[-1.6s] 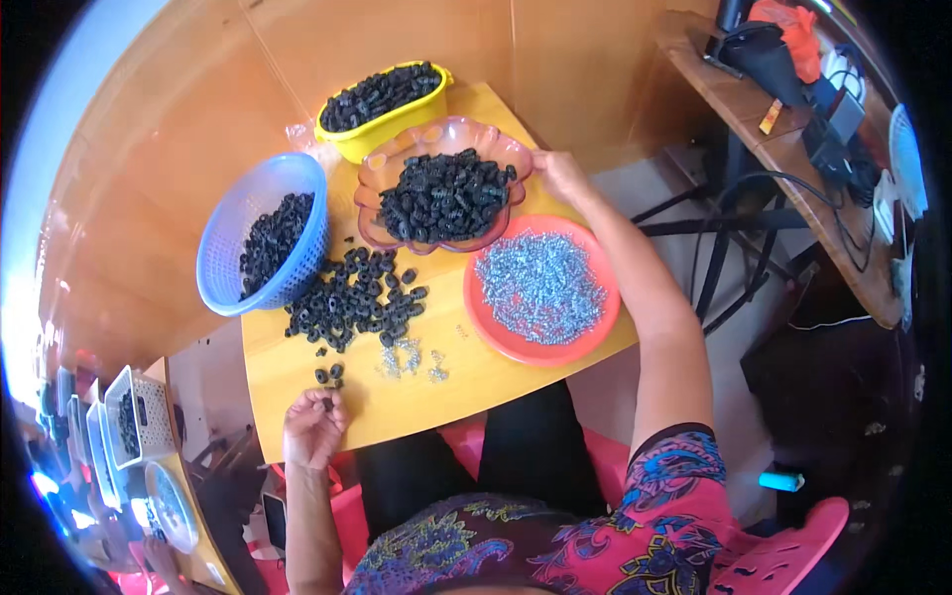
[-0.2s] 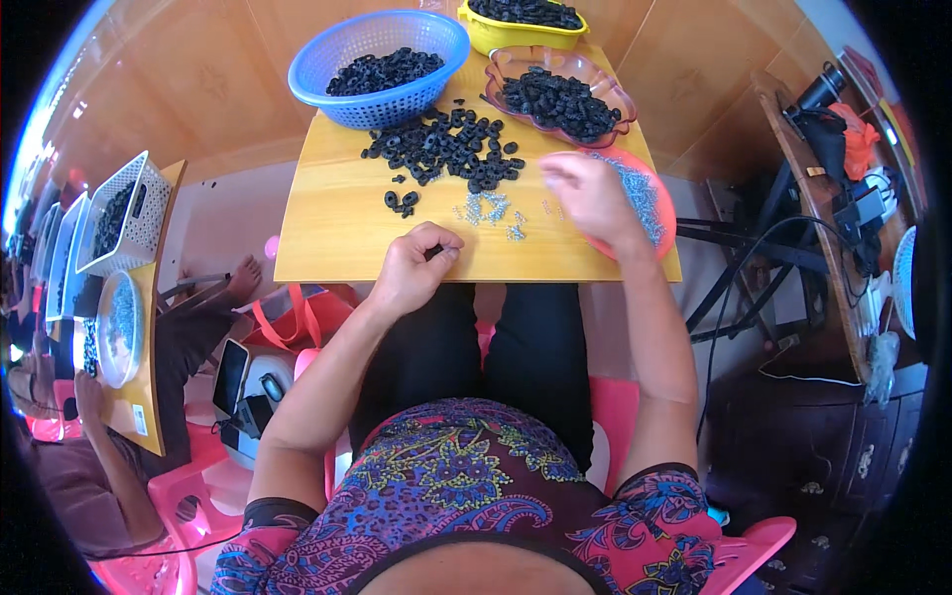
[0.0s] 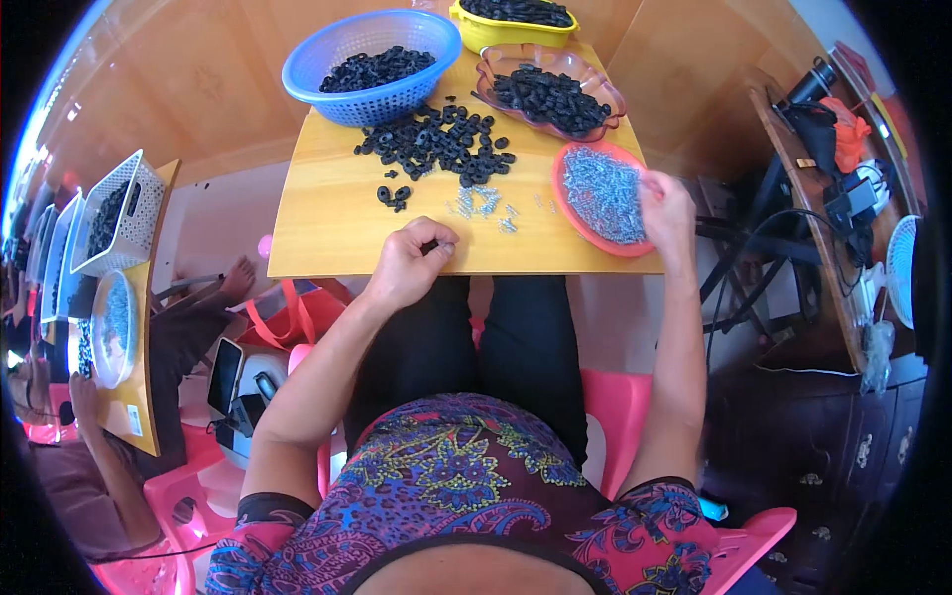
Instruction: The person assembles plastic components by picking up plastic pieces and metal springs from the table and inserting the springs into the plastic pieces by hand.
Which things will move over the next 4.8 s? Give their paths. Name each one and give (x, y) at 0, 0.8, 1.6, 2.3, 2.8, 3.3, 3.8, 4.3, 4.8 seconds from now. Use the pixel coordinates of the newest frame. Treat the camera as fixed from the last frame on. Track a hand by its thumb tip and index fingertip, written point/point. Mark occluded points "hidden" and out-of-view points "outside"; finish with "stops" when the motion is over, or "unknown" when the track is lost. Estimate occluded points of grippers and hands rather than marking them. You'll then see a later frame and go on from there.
red plate of metal springs: (605, 198) (638, 209) (638, 217) (621, 211) (612, 200) stops
left hand: (451, 248)/(452, 244) (502, 283)/(501, 275) (584, 246)/(565, 203) (558, 206)/(547, 173) (529, 201)/(514, 191) (416, 201)/(412, 209) (409, 214)/(422, 209) (391, 204)/(410, 194) (396, 202)/(402, 188)
right hand: (640, 189)/(649, 176) (690, 227)/(684, 218) (687, 240)/(681, 233) (671, 235)/(666, 231) (668, 213)/(675, 199) (505, 160)/(525, 152) (496, 178)/(503, 174) (479, 171)/(506, 163) (507, 206)/(508, 187)

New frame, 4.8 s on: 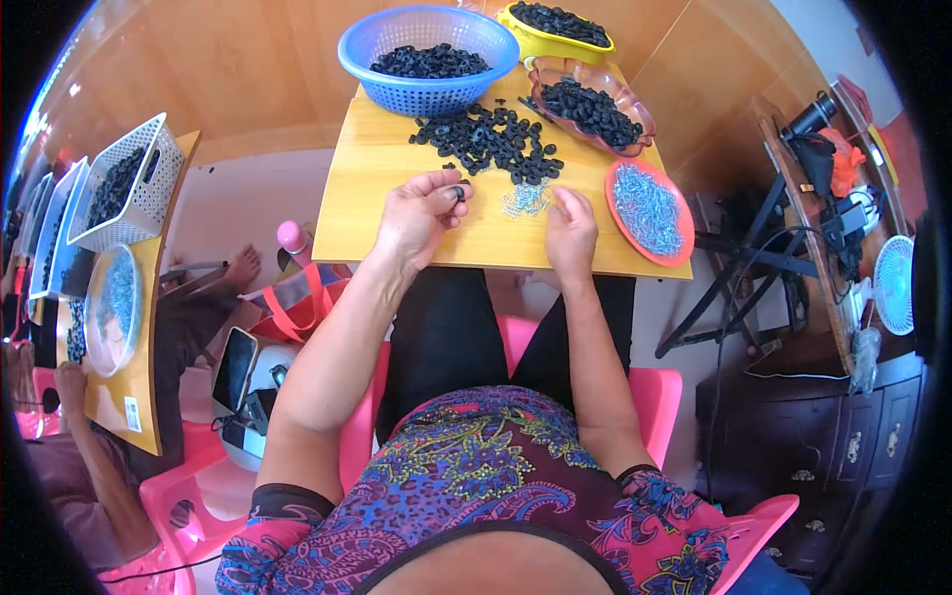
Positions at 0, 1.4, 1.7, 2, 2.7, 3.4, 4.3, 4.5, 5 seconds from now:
black oval plastic piece: (457, 193) (475, 204) (474, 200) (490, 214) (472, 202) (465, 192) (492, 218) (492, 218) (504, 224)
small black plastic plunger: hidden hidden hidden hidden hidden (507, 176) (498, 218) (497, 218) hidden
left hand: (456, 194)/(461, 181) (472, 203)/(480, 193) (470, 199)/(475, 188) (481, 210)/(488, 205) (463, 200)/(472, 197) (456, 188)/(465, 183) (490, 214)/(494, 214) (490, 216)/(494, 217) (498, 220)/(503, 218)
right hand: (552, 209)/(554, 191) (516, 218)/(517, 214) (505, 218)/(505, 214) (507, 221)/(511, 217) (474, 178)/(478, 169) (514, 179)/(509, 176) (501, 224)/(503, 219) (499, 223)/(500, 219) (511, 227)/(509, 221)

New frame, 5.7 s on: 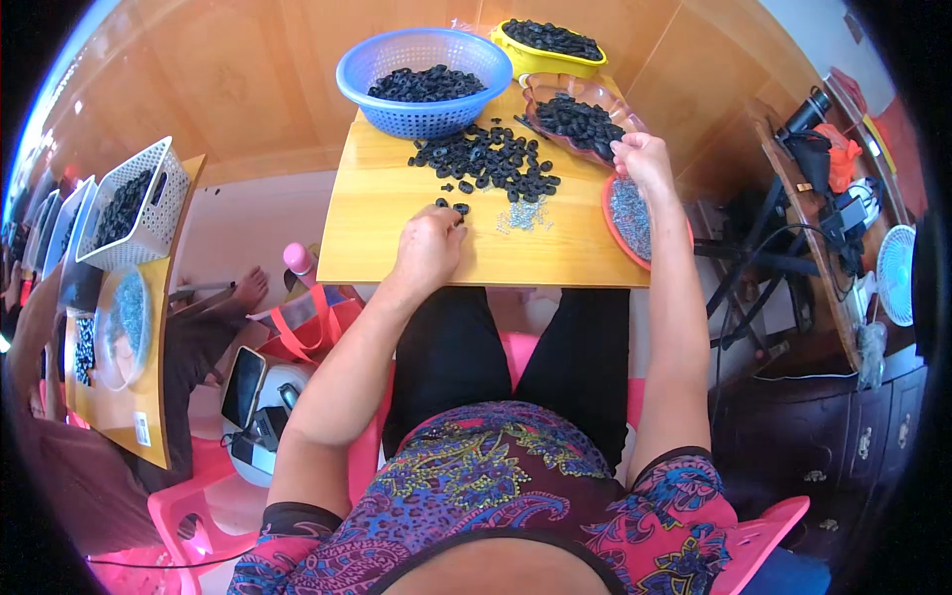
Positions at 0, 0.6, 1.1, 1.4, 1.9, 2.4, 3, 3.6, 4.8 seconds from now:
black oval plastic piece: (461, 210) (461, 210) (470, 216) (468, 191) (472, 207) (495, 227) (464, 220) (454, 207) (478, 222)
small metal spring: hidden hidden hidden (554, 221) (497, 225) (503, 235) hidden hidden hidden
left hand: (464, 234)/(459, 221) (467, 222)/(459, 201) (468, 224)/(470, 212) (465, 204)/(467, 193) (467, 205)/(479, 196) (491, 222)/(494, 223) (461, 216)/(466, 213) (445, 203)/(451, 202) (463, 215)/(472, 213)
right hand: (614, 144)/(615, 144) (554, 228)/(561, 217) (552, 226)/(554, 222) (556, 224)/(558, 224) (508, 235)/(509, 232) (510, 239)/(513, 237) (504, 198)/(506, 195) (475, 164)/(473, 164) (493, 229)/(491, 224)

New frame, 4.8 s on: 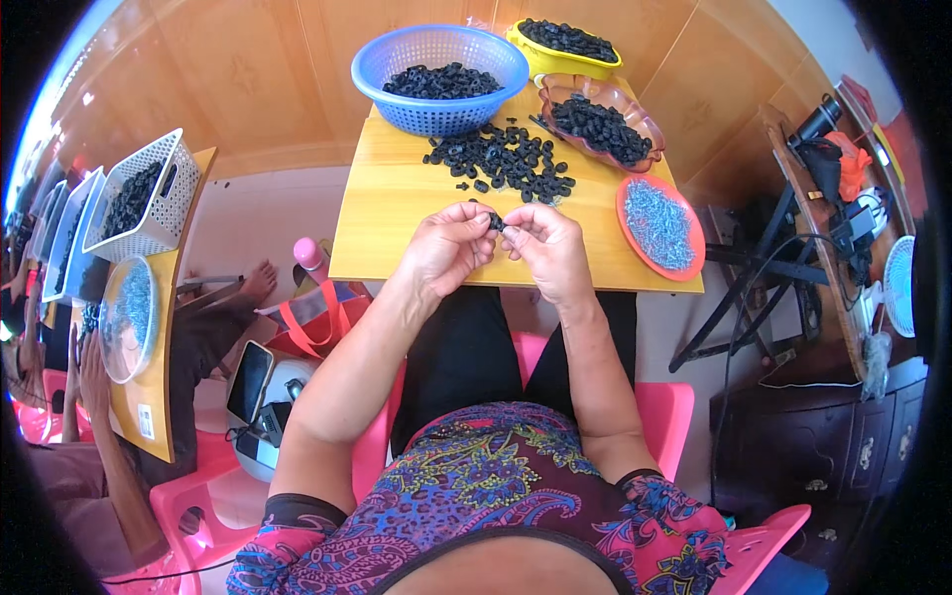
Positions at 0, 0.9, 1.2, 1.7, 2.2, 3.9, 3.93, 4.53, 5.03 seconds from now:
small metal spring: hidden hidden hidden hidden hidden (515, 218) (510, 217) (486, 220) (489, 222)
left hand: (479, 215)/(487, 213) (493, 222)/(497, 218) (506, 228)/(510, 221) (437, 201)/(433, 187) (473, 208)/(464, 200) (463, 196)/(475, 182) (464, 198)/(477, 184) (466, 198)/(470, 193) (479, 206)/(480, 196)
right hand: (509, 229)/(507, 224) (508, 232)/(509, 224) (510, 236)/(512, 232) (630, 144)/(635, 147) (582, 215)/(584, 209) (525, 222)/(523, 220) (519, 223)/(517, 221) (494, 225)/(494, 224) (493, 225)/(497, 222)

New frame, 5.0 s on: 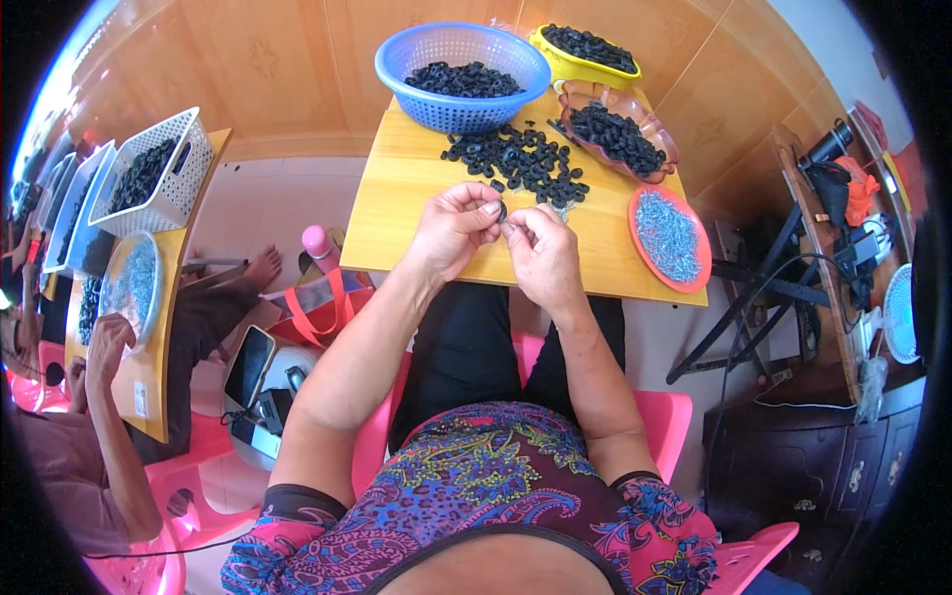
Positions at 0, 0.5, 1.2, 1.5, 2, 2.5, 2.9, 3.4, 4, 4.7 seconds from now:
black oval plastic piece: (500, 213) (449, 179) (480, 193) (500, 209) (502, 212) (508, 221) (514, 219) hidden hidden hidden
left hand: (495, 205)/(497, 196) (436, 177)/(443, 173) (465, 189)/(478, 187) (486, 201)/(496, 200) (497, 205)/(503, 202) (503, 214)/(509, 210) (511, 215)/(519, 222) (487, 223)/(485, 209) (474, 224)/(480, 216) (465, 215)/(472, 200)
right hand: (508, 225)/(512, 223) (495, 205)/(498, 202) (513, 206)/(507, 199) (515, 215)/(517, 216) (513, 219)/(516, 219) (515, 227)/(519, 220) (515, 223)/(520, 220) (656, 156)/(654, 158) (542, 196)/(533, 183) (515, 201)/(517, 186)

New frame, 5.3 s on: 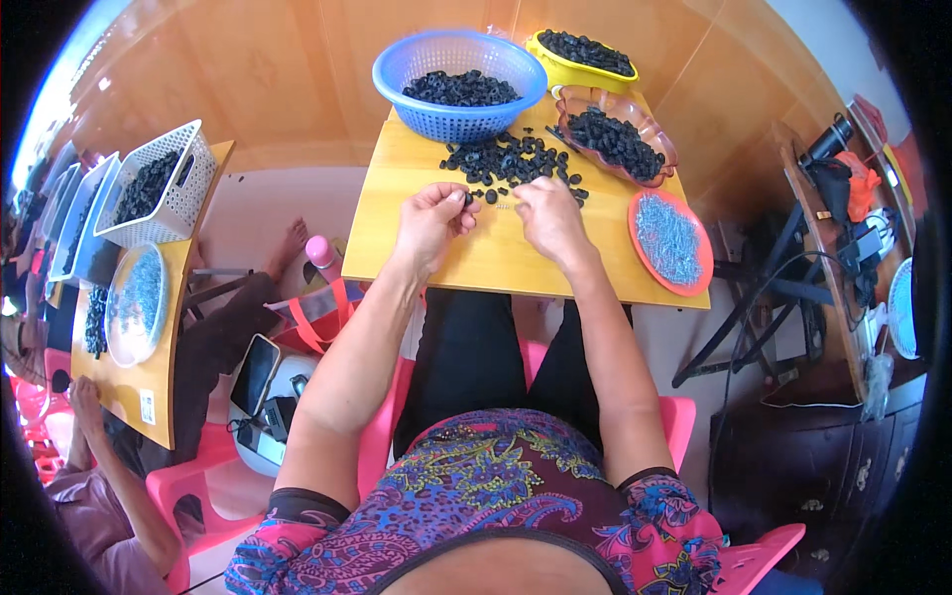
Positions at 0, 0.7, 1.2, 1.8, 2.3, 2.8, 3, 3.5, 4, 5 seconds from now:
black oval plastic piece: (467, 199) (484, 207) (504, 228) (510, 241) (496, 223) (485, 211) (497, 216) (506, 235) (516, 243) hidden
small metal spring: hidden (516, 221) (518, 226) (521, 241) hidden hidden hidden hidden hidden hidden
small black plastic plunger: hidden hidden hidden hidden hidden hidden (526, 218) (515, 235) (521, 243) hidden
left hand: (459, 191)/(467, 190) (478, 207)/(482, 195) (507, 240)/(499, 233) (512, 252)/(506, 246) (498, 230)/(495, 224) (489, 216)/(488, 207) (491, 220)/(499, 209) (503, 233)/(508, 227) (513, 239)/(515, 237) (498, 247)/(492, 234)
right hand: (522, 209)/(516, 196) (521, 226)/(518, 222) (527, 228)/(527, 224) (532, 245)/(529, 238) (534, 201)/(530, 191) (508, 193)/(506, 189) (529, 222)/(522, 213) (520, 239)/(521, 237) (525, 246)/(526, 238) (613, 174)/(611, 175)

